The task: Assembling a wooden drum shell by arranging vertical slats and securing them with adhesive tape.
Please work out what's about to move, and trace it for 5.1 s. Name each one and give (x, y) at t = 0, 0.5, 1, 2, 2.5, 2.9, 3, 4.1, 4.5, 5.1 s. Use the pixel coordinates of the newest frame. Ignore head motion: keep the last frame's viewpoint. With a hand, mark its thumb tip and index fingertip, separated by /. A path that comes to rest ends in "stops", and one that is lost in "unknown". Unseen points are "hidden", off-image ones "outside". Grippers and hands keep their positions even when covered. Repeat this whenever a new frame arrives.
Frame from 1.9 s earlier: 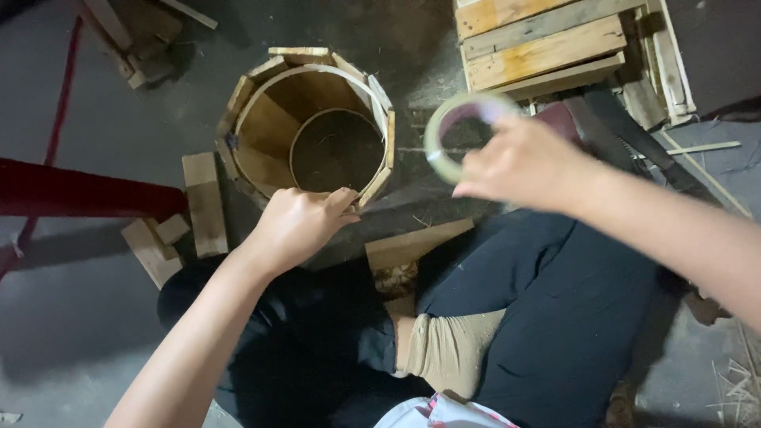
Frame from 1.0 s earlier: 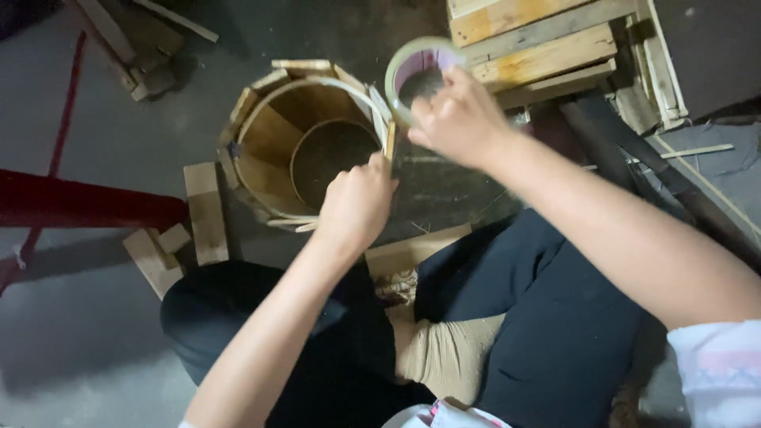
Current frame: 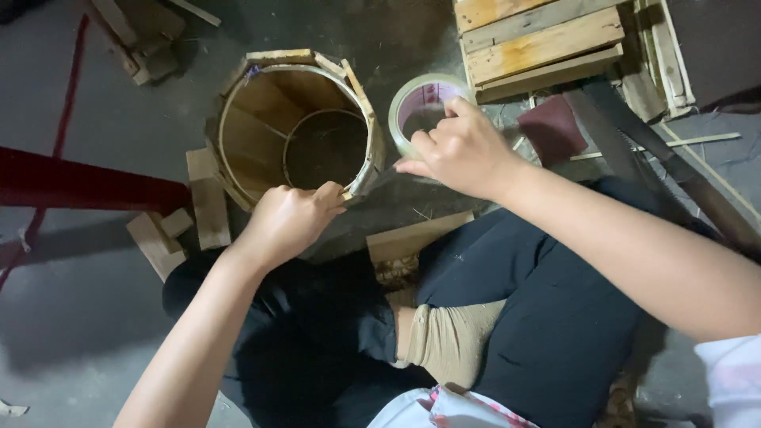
wooden slat drum shell: (297, 131) (301, 137) (290, 166) stops
roll of clear tape: (430, 114) (431, 109) (427, 111) (424, 126) (429, 128) (432, 137) (433, 137) (410, 149) (435, 136) (477, 114)
large dark-handled scissors: hidden hidden hidden (696, 255) (690, 239) (703, 233) (714, 227) (371, 170) (397, 153) (435, 184)
left hand: (336, 206)/(328, 201) (356, 212)/(339, 188) (387, 171)/(387, 119) (421, 90)/(420, 85) (420, 93)/(428, 89) (424, 101)/(431, 99) (428, 98)/(432, 97) (444, 105)/(443, 100) (452, 90)/(451, 93) (454, 94)/(459, 83)
right hand: (394, 165)/(430, 146) (388, 158)/(425, 143) (394, 154)/(420, 146) (693, 293)/(714, 278) (698, 272)/(721, 283) unknown

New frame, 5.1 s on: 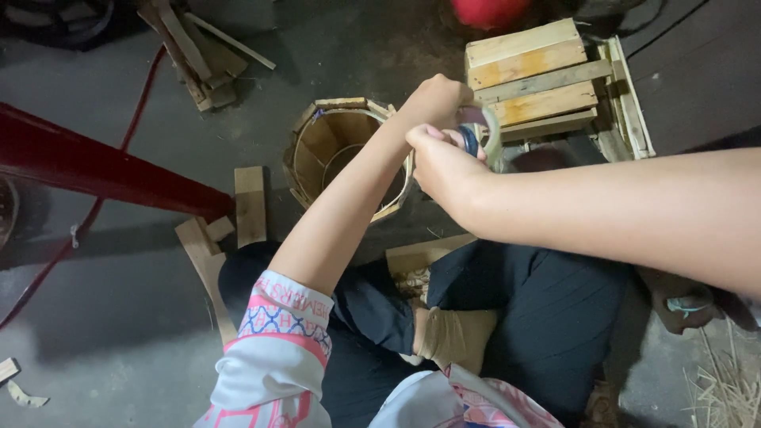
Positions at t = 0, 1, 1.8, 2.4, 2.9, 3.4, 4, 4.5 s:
wooden slat drum shell: (347, 159) (347, 159) (327, 156) (328, 157) stops
roll of clear tape: (478, 134) (555, 346) (532, 364) stops
large dark-handled scissors: (465, 140) (626, 274) hidden hidden hidden hidden hidden hidden
left hand: (461, 117)/(466, 109) (529, 324)/(521, 317) (395, 194)/(383, 175) (396, 198)/(384, 178) (392, 195)/(385, 185) (389, 174)/(389, 178) (424, 162)/(390, 173) (408, 197)/(393, 192)
right hand: (468, 160)/(476, 175) (622, 288)/(630, 281) (403, 187)/(400, 171) (402, 180)/(407, 179) (392, 161)/(403, 160) (464, 146)/(472, 128) (443, 195)/(440, 159) (381, 144)/(390, 119)

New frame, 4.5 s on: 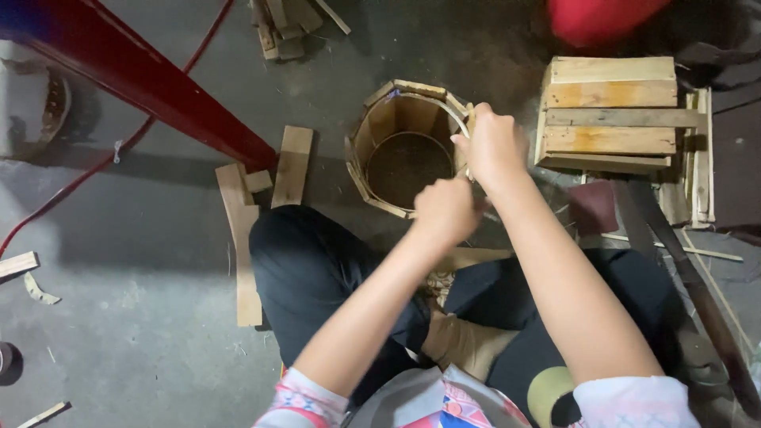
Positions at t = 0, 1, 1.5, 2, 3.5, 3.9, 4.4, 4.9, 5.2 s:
left hand: (476, 203)/(460, 194) (461, 183)/(463, 183) (367, 132)/(359, 92) (357, 124)/(351, 110) (463, 186)/(458, 175) (464, 192)/(465, 176) (449, 203)/(449, 190) (448, 204)/(449, 191) (429, 190)/(425, 160)
right hand: (461, 143)/(478, 120) (466, 105)/(481, 104) (458, 106)/(463, 84) (457, 114)/(459, 84) (464, 142)/(478, 96) (474, 130)/(479, 103) (457, 191)/(455, 180) (462, 195)/(465, 188) (455, 180)/(452, 154)

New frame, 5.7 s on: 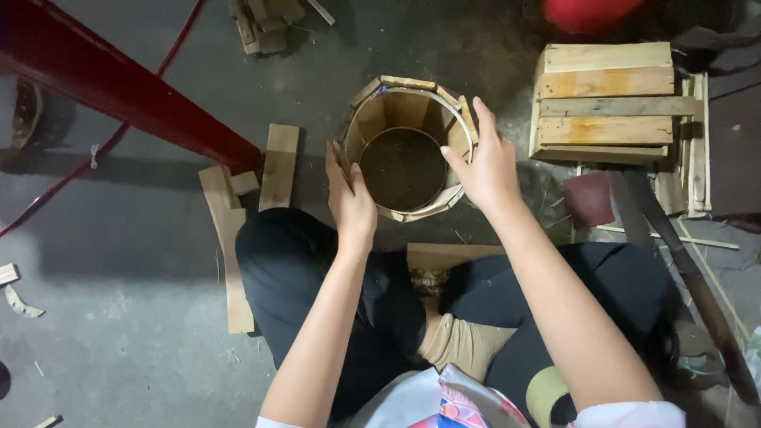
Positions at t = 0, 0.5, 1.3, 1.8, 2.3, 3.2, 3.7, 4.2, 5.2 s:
wooden slat drum shell: (407, 149) (408, 148) (415, 154) (414, 166) (458, 133) (458, 165) (460, 165) (457, 163) (464, 161)
left hand: (353, 164)/(325, 140) (357, 163)/(333, 139) (349, 113)/(334, 113) (360, 155)/(369, 195) (386, 138)/(381, 99) (411, 155)/(371, 126) (396, 161)/(386, 124) (401, 128)/(393, 117) (384, 167)/(361, 148)
right hand: (447, 150)/(476, 99) (470, 138)/(475, 95) (488, 102)/(486, 98) (462, 142)/(456, 166) (531, 160)/(520, 99) (515, 139)/(537, 116) (519, 154)/(516, 115) (518, 129)/(506, 103) (588, 142)/(531, 127)

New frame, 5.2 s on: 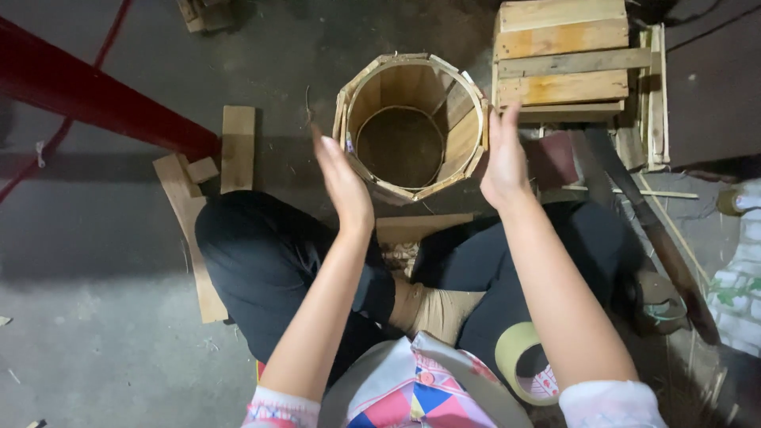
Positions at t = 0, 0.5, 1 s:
left hand: (335, 142)/(312, 126) (429, 204)/(412, 191) (360, 105)/(358, 98)
right hand: (526, 95)/(480, 91) (454, 173)/(448, 143) (452, 93)/(451, 57)

